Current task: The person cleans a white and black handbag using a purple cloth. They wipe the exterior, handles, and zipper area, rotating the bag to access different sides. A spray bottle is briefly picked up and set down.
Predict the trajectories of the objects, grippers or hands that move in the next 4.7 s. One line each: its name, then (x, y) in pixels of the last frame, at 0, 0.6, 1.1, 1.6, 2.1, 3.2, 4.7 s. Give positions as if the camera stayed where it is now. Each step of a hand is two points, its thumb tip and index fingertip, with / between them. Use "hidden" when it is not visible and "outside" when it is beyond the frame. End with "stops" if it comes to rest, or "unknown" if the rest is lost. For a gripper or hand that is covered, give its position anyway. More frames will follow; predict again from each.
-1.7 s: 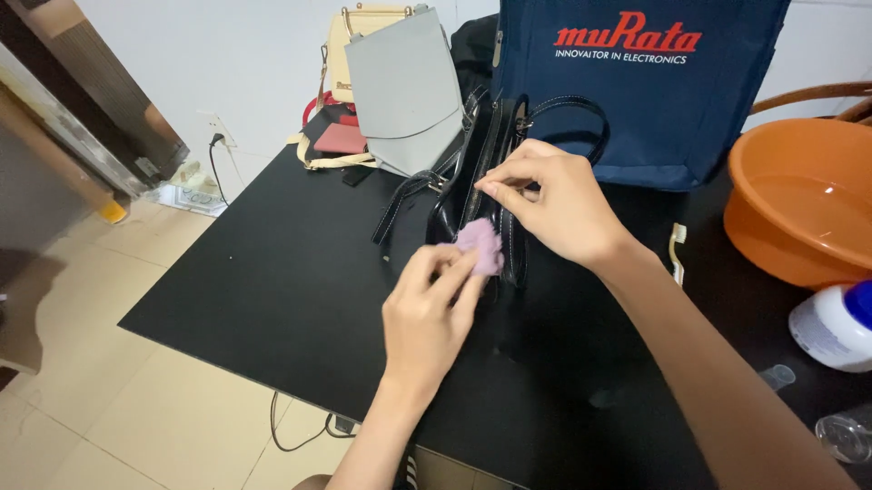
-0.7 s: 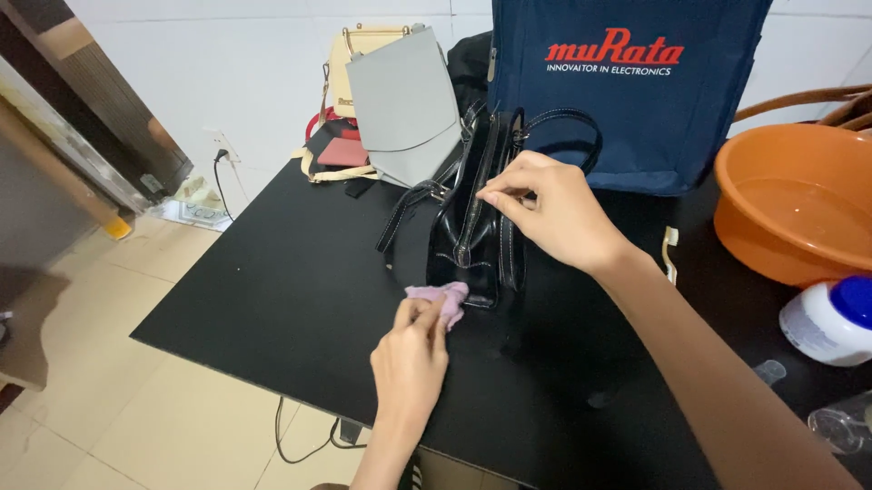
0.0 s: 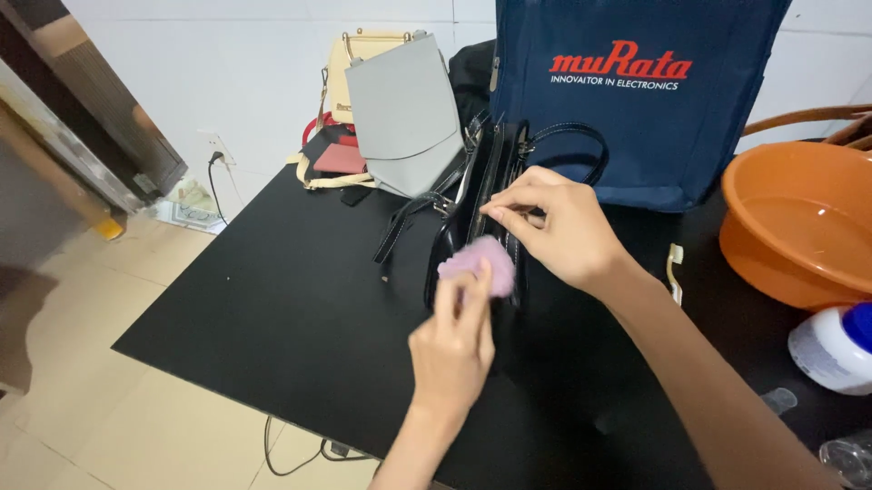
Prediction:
white and black handbag: (480, 220) (475, 227) (474, 225) (438, 224) (427, 219) (430, 221) (440, 210)
purple cloth: (480, 267) (478, 310) (325, 294) (283, 300) (292, 302) (295, 303) (492, 239)
left hand: (478, 299)/(484, 263) (461, 353)/(486, 309) (320, 307)/(322, 299) (280, 304)/(280, 296) (288, 309)/(290, 300) (292, 309)/(292, 299) (478, 253)/(470, 246)
right hand: (493, 214)/(483, 210) (497, 209)/(483, 207) (536, 168)/(510, 138) (462, 182)/(472, 170) (425, 181)/(442, 170) (508, 194)/(509, 181) (490, 198)/(503, 204)

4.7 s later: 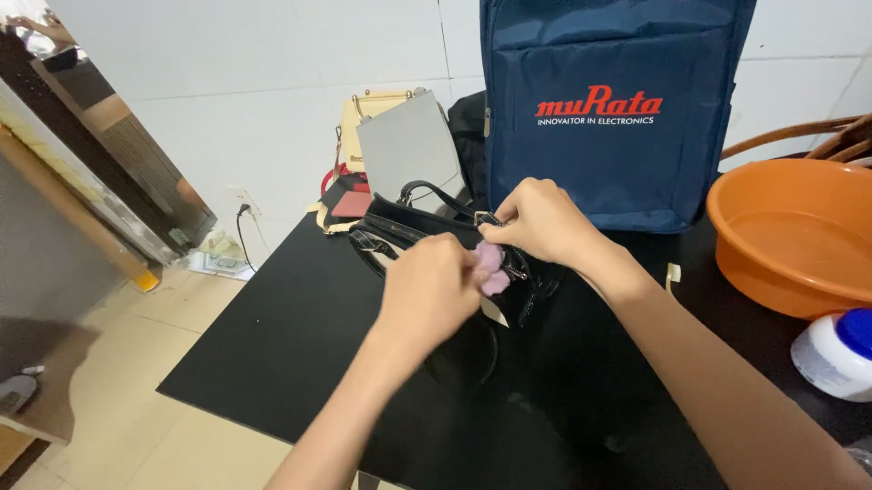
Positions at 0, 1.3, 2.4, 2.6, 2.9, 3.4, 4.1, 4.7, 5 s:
white and black handbag: (443, 245) (425, 258) (437, 254) (427, 254) (398, 280) (385, 278) (382, 279) (376, 281) (384, 275)
purple cloth: (488, 268) (453, 281) (298, 222) (295, 233) (316, 303) (358, 327) (414, 357) (428, 346) (432, 322)
left hand: (476, 281)/(470, 275) (440, 284)/(450, 278) (288, 234)/(291, 235) (290, 226)/(281, 231) (315, 329)/(319, 334) (364, 347)/(358, 340) (416, 382)/(422, 373) (430, 346)/(433, 336) (429, 322)/(430, 313)
right hand: (487, 231)/(500, 236) (475, 248)/(489, 265) (502, 244)/(503, 246) (478, 247)/(496, 256) (421, 275)/(457, 288) (412, 283)/(454, 287) (410, 286)/(453, 281) (407, 286)/(454, 290) (414, 283)/(462, 280)

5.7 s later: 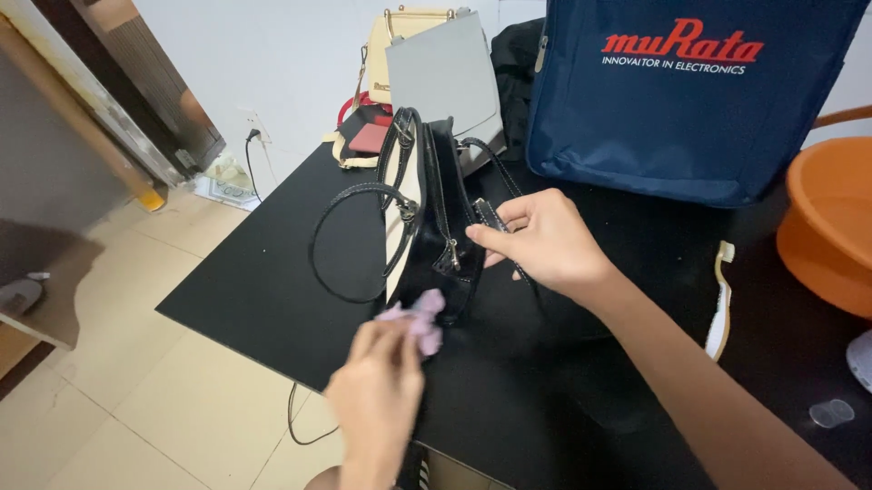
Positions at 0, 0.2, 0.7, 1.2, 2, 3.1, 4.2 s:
white and black handbag: (429, 218) (434, 219) (461, 211) (473, 228) (487, 230) (518, 221) (555, 209)
purple cloth: (416, 321) (340, 303) (412, 320) (408, 321) (425, 316) (468, 263) (460, 179)
left hand: (411, 335)/(410, 330) (342, 310)/(336, 308) (404, 327)/(404, 325) (400, 327)/(398, 323) (419, 321)/(417, 318) (452, 269)/(466, 274) (457, 180)/(450, 180)
right hand: (469, 232)/(516, 252) (467, 229)/(501, 255) (545, 232)/(547, 244) (512, 242)/(497, 226) (504, 288)/(506, 260) (511, 288)/(519, 272) (613, 246)/(617, 228)

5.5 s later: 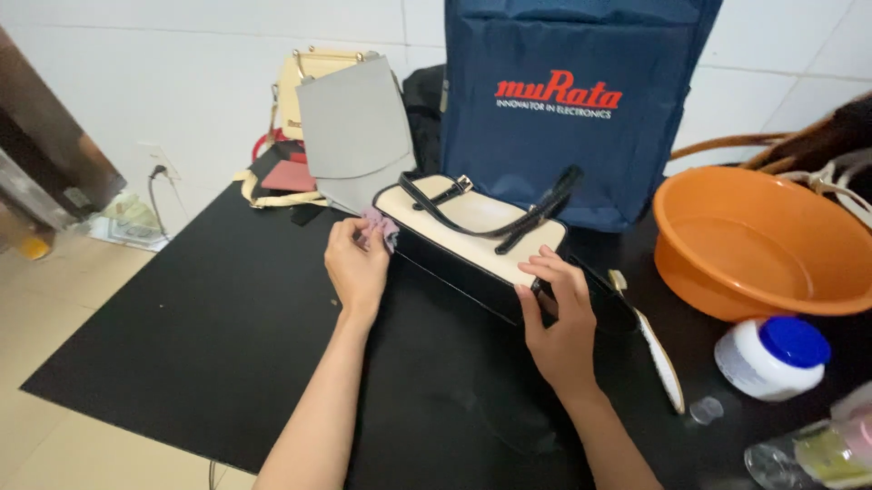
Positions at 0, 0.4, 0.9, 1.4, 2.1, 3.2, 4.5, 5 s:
purple cloth: (377, 229) (377, 229) (378, 230) (429, 248) (385, 214) (379, 254) (401, 260) (452, 235)
left hand: (378, 233)/(367, 227) (379, 230)/(368, 227) (376, 230)/(373, 236) (431, 260)/(423, 259) (377, 227)/(374, 224) (364, 261)/(366, 261) (395, 265)/(395, 270) (456, 256)/(454, 247)
right hand: (519, 285)/(519, 268) (517, 285)/(516, 269) (527, 286)/(517, 269) (534, 287)/(521, 269) (547, 284)/(559, 270) (546, 292)/(550, 274) stops

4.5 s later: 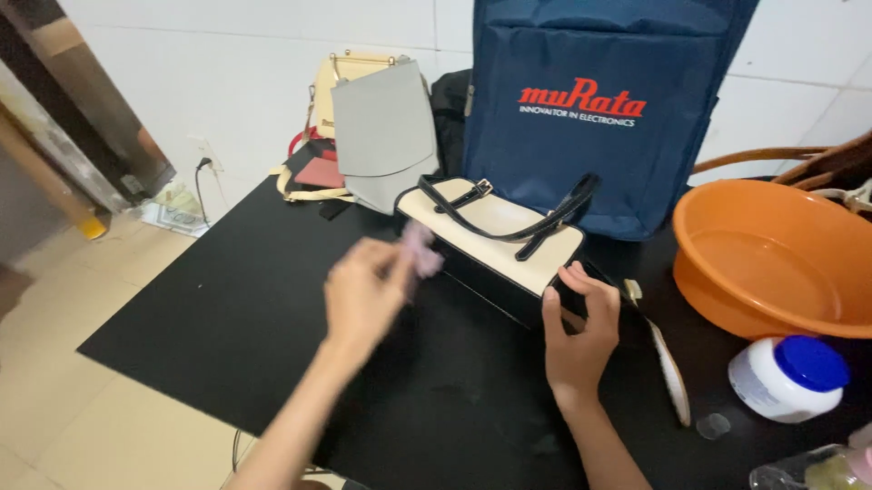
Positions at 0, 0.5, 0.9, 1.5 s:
purple cloth: (418, 250) (468, 230) (502, 262) (371, 255)
left hand: (412, 254)/(412, 260) (471, 250)/(470, 242) (508, 285)/(510, 272) (363, 252)/(366, 250)
right hand: (552, 287)/(559, 274) (553, 287)/(560, 276) (555, 289)/(560, 277) (518, 323)/(548, 339)

